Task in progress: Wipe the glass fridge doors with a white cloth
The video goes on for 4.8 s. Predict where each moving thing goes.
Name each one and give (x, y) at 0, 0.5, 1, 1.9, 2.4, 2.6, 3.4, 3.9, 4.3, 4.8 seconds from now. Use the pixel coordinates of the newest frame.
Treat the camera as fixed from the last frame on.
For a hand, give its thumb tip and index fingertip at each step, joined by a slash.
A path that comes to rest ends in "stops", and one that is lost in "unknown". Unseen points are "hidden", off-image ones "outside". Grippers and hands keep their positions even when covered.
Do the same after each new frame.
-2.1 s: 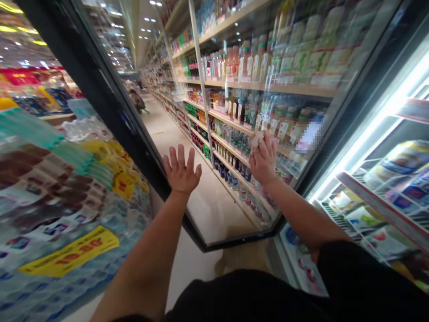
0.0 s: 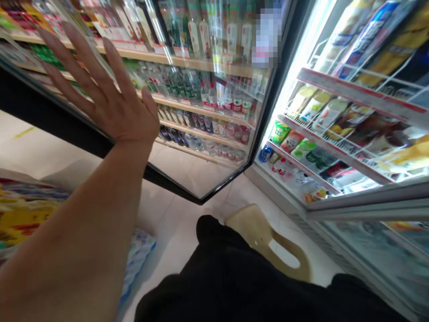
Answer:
white cloth: hidden (244, 191) (207, 127) (219, 143) (206, 152) (205, 152) (207, 150) (214, 143) (200, 145) (178, 164)
black-framed glass fridge door: (181, 67) (174, 41) (161, 78) (196, 112) (187, 101) (179, 102) (182, 102) (181, 102) (178, 103) (183, 109)
beige plastic stool: (263, 238) (253, 195) hidden hidden hidden hidden hidden hidden hidden hidden
left hand: (154, 92)/(104, 42) (143, 87)/(91, 42) (166, 137)/(144, 121) (194, 174)/(180, 171) (187, 170)/(179, 170) (187, 169)/(178, 169) (190, 171)/(181, 171) (190, 172)/(182, 172) (190, 172)/(183, 172) (192, 182)/(181, 180)

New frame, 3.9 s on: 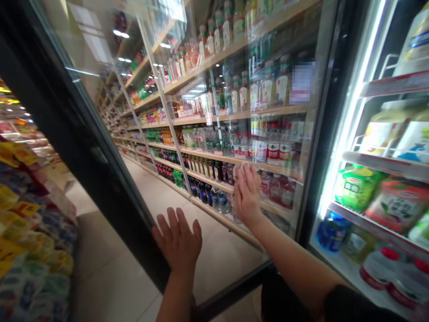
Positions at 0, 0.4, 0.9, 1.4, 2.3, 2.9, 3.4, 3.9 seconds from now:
white cloth: (243, 171) (220, 168) (177, 191) (243, 187) (260, 140) (292, 183) (241, 177) (228, 153)
left hand: (196, 221)/(180, 211) (196, 221)/(181, 212) (188, 241)/(169, 225) (205, 210)/(196, 196) stops
right hand: (235, 192)/(236, 174) (218, 190)/(212, 170) (188, 213)/(169, 200) (247, 199)/(236, 189) (253, 161)/(256, 138) (293, 180)/(302, 170) (242, 189)/(238, 171) (230, 169)/(219, 151)

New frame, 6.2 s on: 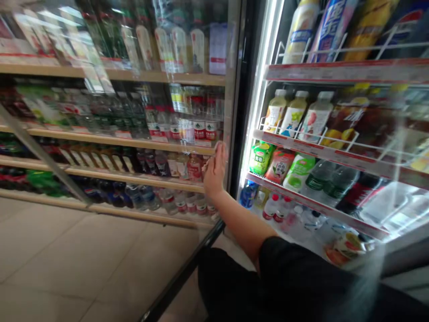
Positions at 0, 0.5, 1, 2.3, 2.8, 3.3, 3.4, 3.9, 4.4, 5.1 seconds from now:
white cloth: (217, 152) (218, 174) (163, 196) (118, 260) (97, 242) outside outside outside hidden hidden
black-framed glass fridge door: hidden hidden (77, 93) (47, 70) (42, 68) (31, 51) (27, 52) outside outside outside
right hand: (211, 163)/(219, 145) (212, 180)/(219, 165) (150, 229)/(152, 199) (176, 192)/(183, 170) (177, 194)/(184, 173) (164, 185)/(174, 160) (164, 186)/(175, 160) (162, 169)/(177, 140) (160, 171)/(175, 142) (159, 172)/(173, 144)

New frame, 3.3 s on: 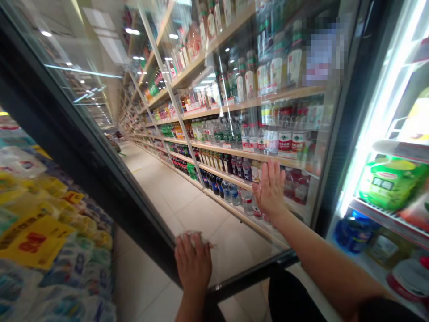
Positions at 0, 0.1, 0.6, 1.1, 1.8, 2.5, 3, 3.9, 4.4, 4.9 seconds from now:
white cloth: (195, 240) (180, 224) (173, 190) (172, 152) (182, 117) (221, 150) (252, 164) (184, 204) (206, 166) (208, 155)
black-framed glass fridge door: (211, 107) (210, 108) (205, 101) (207, 103) (203, 99) (201, 97) (204, 106) (203, 93) (208, 91) (208, 98)
left hand: (205, 240)/(197, 231) (197, 227)/(183, 218) (193, 200)/(174, 185) (197, 173)/(184, 147) (211, 146)/(203, 113) (232, 173)/(238, 150) (252, 180)/(268, 163) (195, 209)/(190, 193) (222, 184)/(222, 165) (227, 172)/(223, 150)
right hand: (254, 183)/(265, 165) (253, 183)/(265, 165) (255, 170)/(270, 149) (253, 171)/(268, 150) (252, 172)/(265, 151) (266, 142)/(280, 117) (268, 143)/(281, 118) (266, 145)/(280, 120) (268, 145)/(279, 121) (268, 148)/(281, 124)

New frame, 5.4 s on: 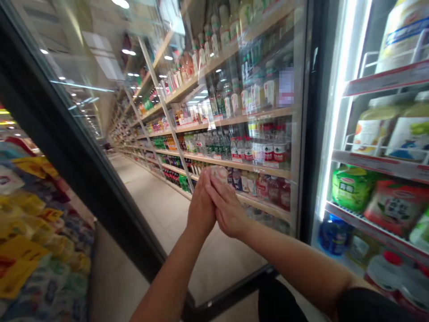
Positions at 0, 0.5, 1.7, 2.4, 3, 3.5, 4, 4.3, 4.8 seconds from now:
white cloth: (218, 175) (222, 170) (271, 150) (255, 132) (208, 178) (222, 169) (259, 158) (275, 166) (292, 155)
black-framed glass fridge door: (198, 121) (194, 128) (196, 134) (192, 134) (192, 139) (200, 138) stops
left hand: (214, 191)/(208, 173) (188, 201)/(175, 186) (190, 203)/(175, 188) stops
right hand: (216, 208)/(207, 188) (219, 190)/(210, 173) (267, 156)/(276, 138) (252, 143)/(257, 121) (209, 196)/(196, 181) (220, 188)/(214, 169) (252, 170)/(259, 151) (268, 172)/(277, 154) (287, 158)/(298, 143)

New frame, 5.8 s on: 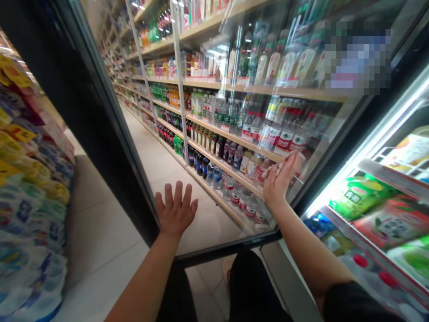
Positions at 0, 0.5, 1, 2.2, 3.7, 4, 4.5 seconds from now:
white cloth: (286, 165) (220, 139) (184, 116) (230, 202) (299, 186) (293, 180) (270, 167)
black-framed glass fridge door: (231, 94) (229, 84) (232, 79) (230, 78) (231, 84) stops
right hand: (273, 170)/(294, 154) (214, 167)/(203, 146) (183, 154)/(157, 133) (234, 211)/(220, 208) (294, 186)/(310, 179) (283, 182)/(299, 170) (258, 175)/(271, 157)

